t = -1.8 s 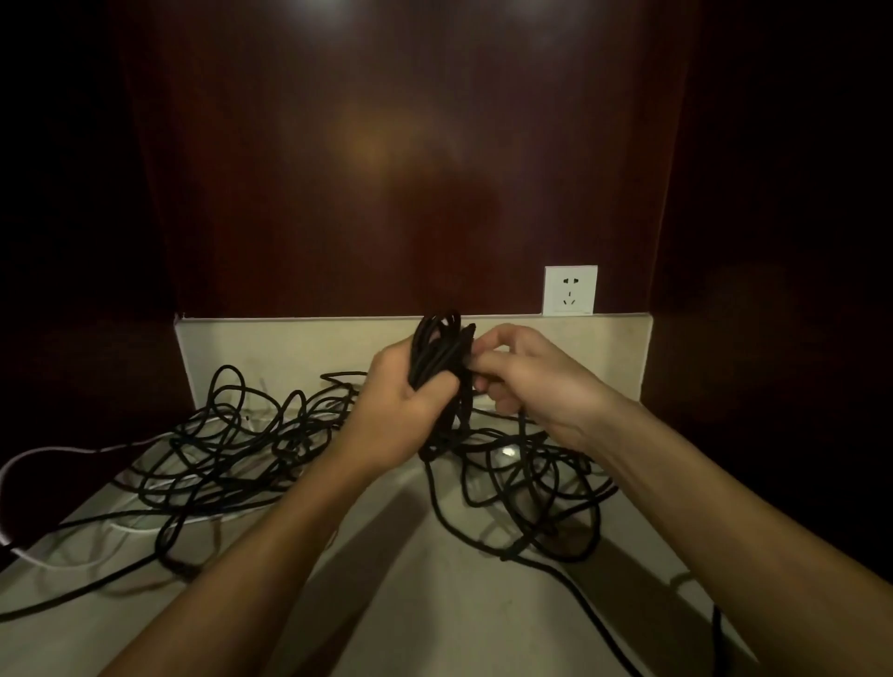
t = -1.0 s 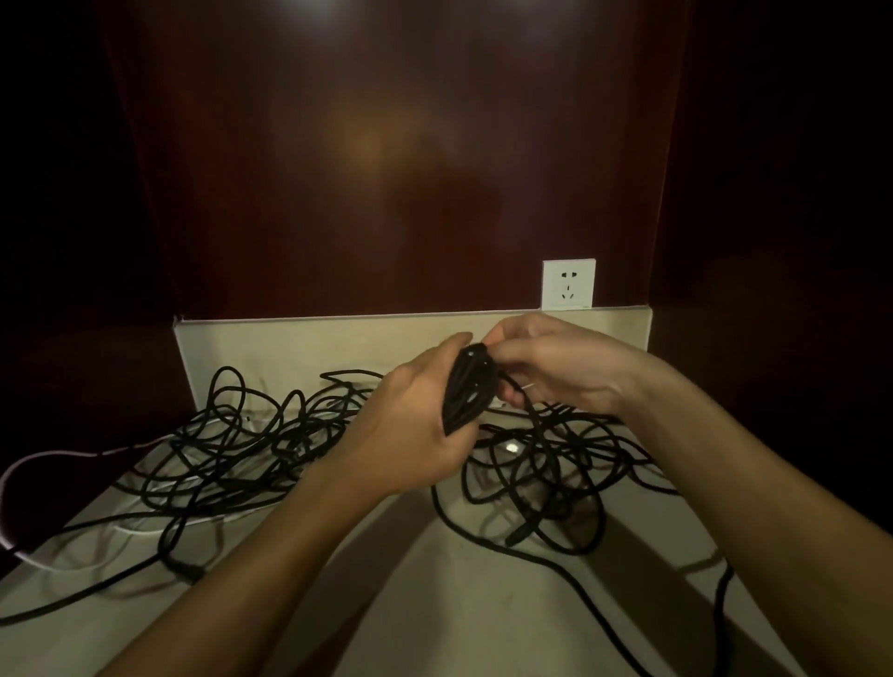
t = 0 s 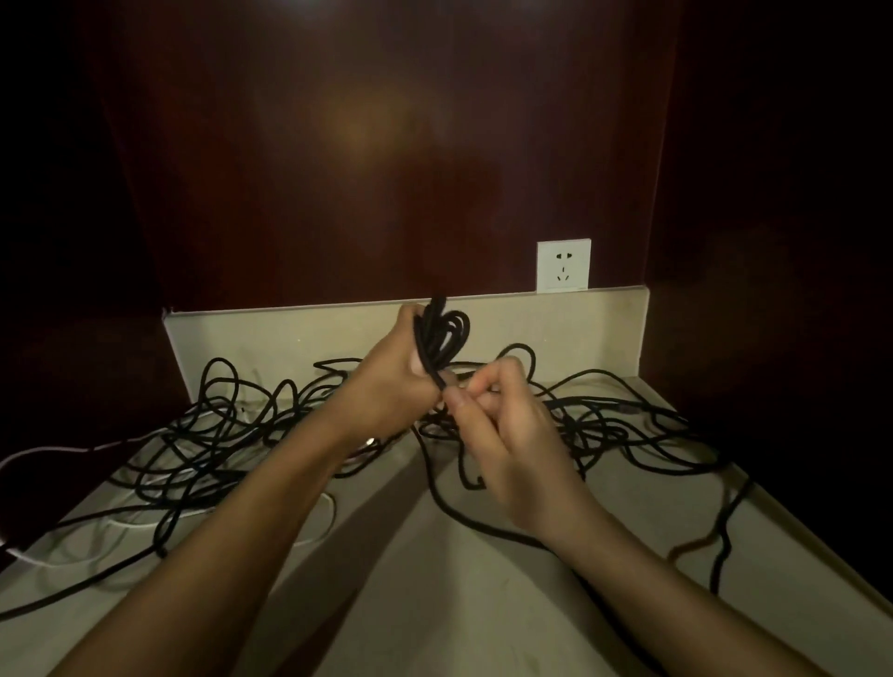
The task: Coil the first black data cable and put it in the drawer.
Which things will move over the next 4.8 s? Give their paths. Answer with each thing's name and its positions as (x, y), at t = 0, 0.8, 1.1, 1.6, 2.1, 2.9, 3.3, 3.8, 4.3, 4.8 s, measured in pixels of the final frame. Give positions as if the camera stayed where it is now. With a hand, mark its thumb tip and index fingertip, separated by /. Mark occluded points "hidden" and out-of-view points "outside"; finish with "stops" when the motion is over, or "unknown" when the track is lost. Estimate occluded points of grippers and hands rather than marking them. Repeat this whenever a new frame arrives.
black data cable: (441, 339) (456, 367) (453, 365) (459, 375) (470, 384) (465, 358) (442, 313) (418, 301) (457, 380) (515, 436)
left hand: (465, 377)/(446, 325) (474, 355)/(487, 310) (457, 340)/(487, 314) (461, 348)/(498, 323) (467, 304)/(475, 340) (438, 348)/(465, 365) (392, 288)/(419, 301) (382, 272)/(376, 278) (458, 338)/(467, 308) (498, 365)/(510, 368)
right hand: (450, 391)/(463, 402) (517, 344)/(498, 367) (489, 324)/(464, 362) (468, 343)/(452, 364) (475, 352)/(478, 377) (465, 330)/(452, 326) (452, 395)/(436, 420) (471, 418)/(491, 425) (511, 355)/(524, 329) (506, 322)/(512, 348)

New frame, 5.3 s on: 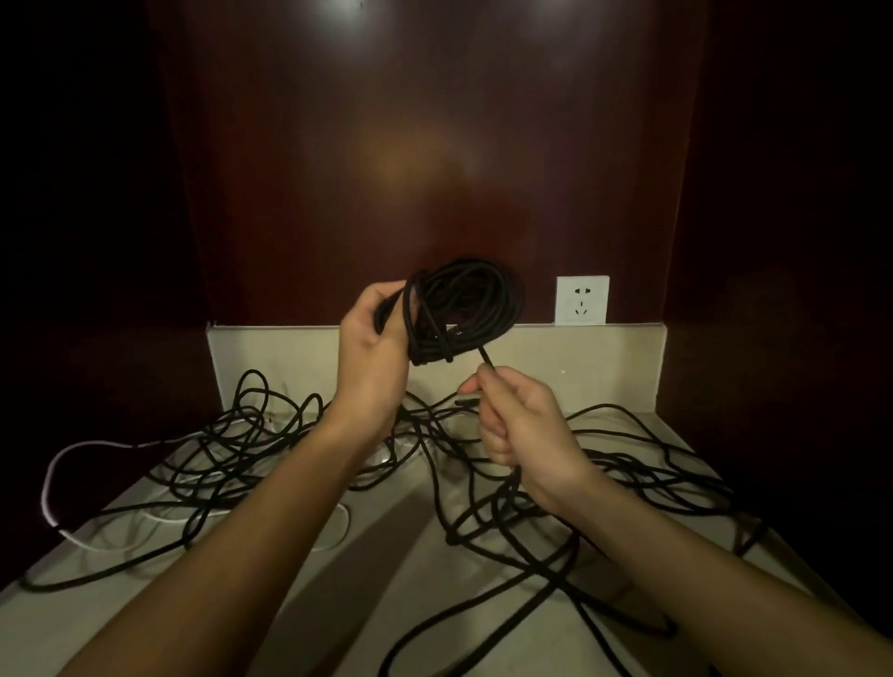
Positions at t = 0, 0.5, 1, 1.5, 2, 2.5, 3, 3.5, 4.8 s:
black data cable: (458, 310) (462, 318) (487, 364) (477, 434) (487, 366) (484, 363) (512, 284) (501, 294) (463, 250)
left hand: (416, 292)/(423, 293) (435, 297)/(431, 290) (472, 341)/(463, 334) (467, 380)/(467, 387) (480, 329)/(472, 331) (474, 350)/(489, 304) (502, 281)/(512, 249) (481, 283)/(481, 254) (424, 253)/(426, 225)
right hand: (481, 372)/(462, 395) (467, 387)/(472, 412) (520, 435)/(504, 429) (535, 363)/(528, 371) (503, 321)/(503, 269) (515, 362)/(500, 408) (544, 311)/(529, 318) (524, 321)/(501, 321) (457, 309)/(458, 305)

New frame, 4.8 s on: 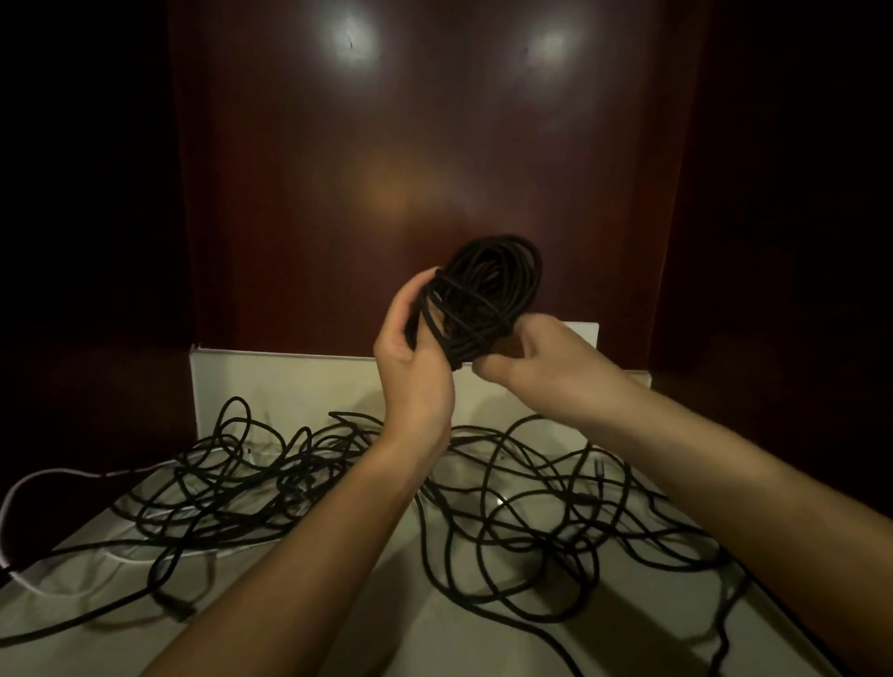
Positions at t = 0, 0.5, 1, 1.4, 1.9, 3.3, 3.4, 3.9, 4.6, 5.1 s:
black data cable: (477, 299) (498, 290) (464, 318) (466, 357) (447, 358) (454, 364) (463, 365) (432, 371) (486, 526) (457, 442)
left hand: (439, 298)/(443, 272) (466, 309)/(476, 279) (414, 301)/(426, 283) (415, 338)/(431, 307) (415, 338)/(423, 307) (405, 348)/(412, 330) (418, 348)/(427, 330) (388, 354)/(404, 324) (478, 476)/(506, 465) (440, 425)/(453, 390)
right hand: (469, 356)/(468, 350) (481, 354)/(473, 325) (487, 361)/(488, 362) (504, 410)/(502, 425) (495, 461)/(483, 447) (474, 430)/(461, 425) (455, 471)/(456, 451) (490, 529)/(486, 499) (456, 414)/(466, 413) (467, 485)/(464, 492)

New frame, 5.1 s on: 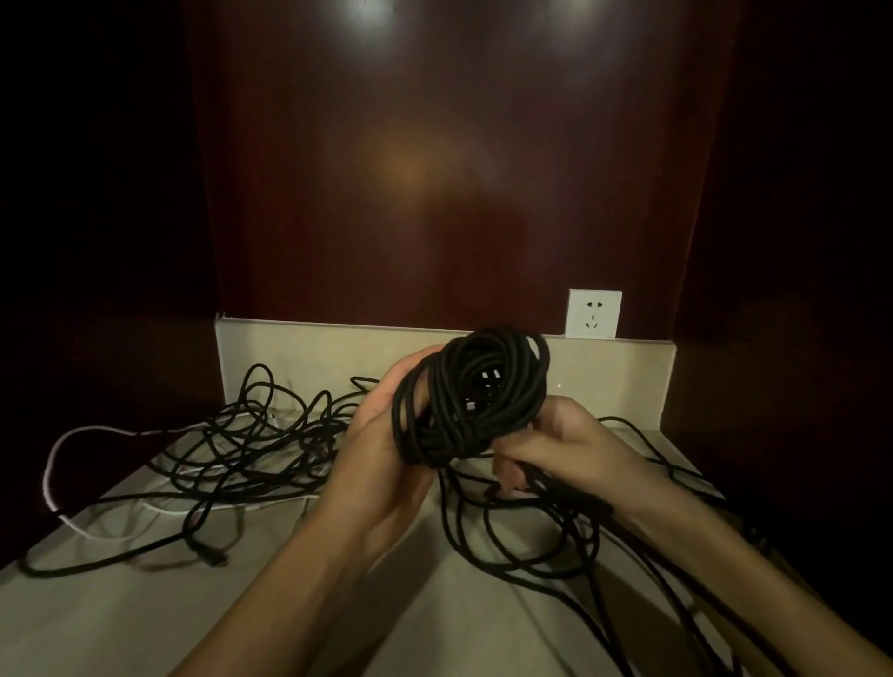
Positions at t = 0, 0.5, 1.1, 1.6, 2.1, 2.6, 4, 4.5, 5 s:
black data cable: (472, 396) (441, 323) (428, 333) (447, 370) (460, 413) (466, 438) (460, 383) (497, 510) (461, 387)
left hand: (455, 379)/(467, 346) (427, 333)/(435, 308) (404, 337)/(406, 311) (416, 349)/(428, 332) (433, 383)/(456, 370) (452, 398)/(478, 387) (423, 363)/(436, 345) (482, 446)/(506, 450) (419, 366)/(428, 342)
right hand: (481, 437)/(478, 444) (531, 430)/(482, 490) (505, 455)/(502, 445) (489, 448)/(484, 458) (558, 376)/(523, 318) (491, 400)/(474, 403) (461, 478)/(464, 488) (483, 387)/(499, 382) (445, 444)/(440, 463)

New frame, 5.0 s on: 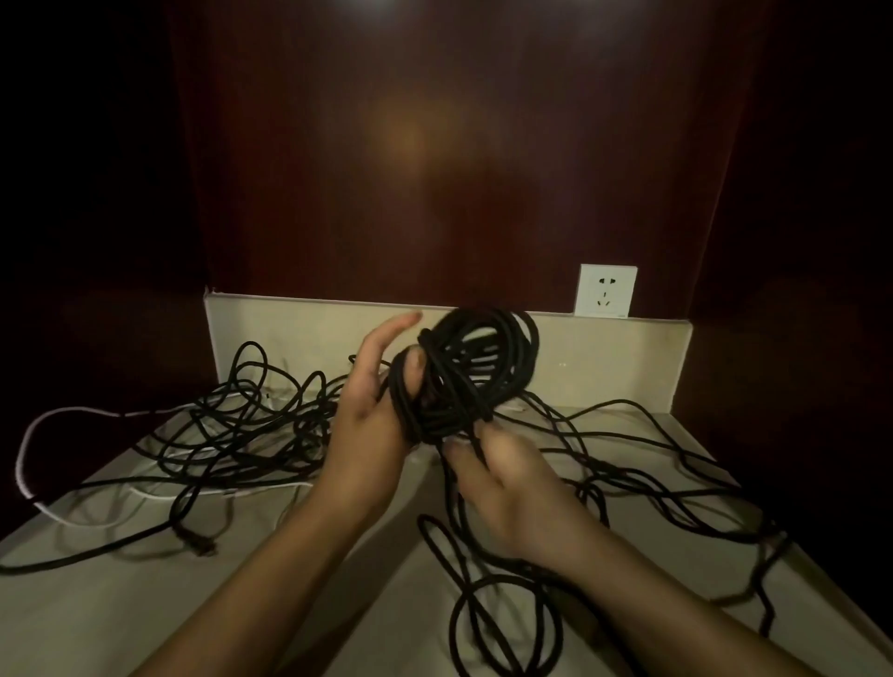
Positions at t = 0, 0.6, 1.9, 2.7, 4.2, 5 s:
black data cable: (465, 371) (441, 353) (516, 485) (402, 372) (403, 371) (380, 336)
left hand: (419, 348)/(428, 321) (399, 342)/(418, 300) (489, 409)/(522, 348) (415, 360)/(427, 337) (399, 366)/(400, 352) (348, 326)/(353, 317)
right hand: (446, 434)/(441, 454) (518, 468)/(520, 473) (524, 346)/(506, 337) (537, 391)/(512, 424) (403, 449)/(435, 475) (455, 378)/(442, 379)

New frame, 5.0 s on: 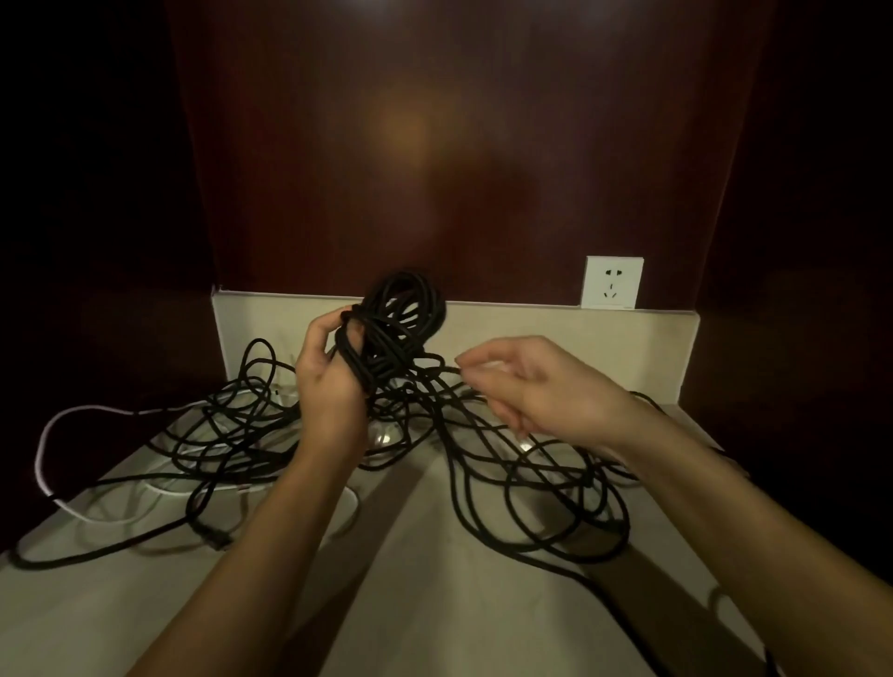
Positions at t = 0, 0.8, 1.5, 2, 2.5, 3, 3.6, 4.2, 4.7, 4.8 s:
black data cable: (391, 329) (379, 318) (392, 312) (423, 311) (433, 318) (441, 344) (422, 332) (448, 367) (405, 357) (404, 346)
left hand: (358, 320)/(363, 311) (343, 316)/(345, 306) (357, 310)/(361, 300) (391, 309)/(392, 296) (399, 312)/(398, 300) (406, 336)/(408, 318) (389, 328)/(387, 317) (424, 359)/(423, 335) (392, 352)/(402, 332) (398, 347)/(410, 330)
right hand: (467, 370)/(453, 371) (496, 416)/(465, 412) (473, 423)/(443, 404) (531, 494)/(505, 449) (452, 386)/(493, 362) (454, 404)/(453, 392) (456, 400)/(472, 392) (503, 387)/(485, 385) (517, 447)/(516, 443) (507, 391)/(508, 360)

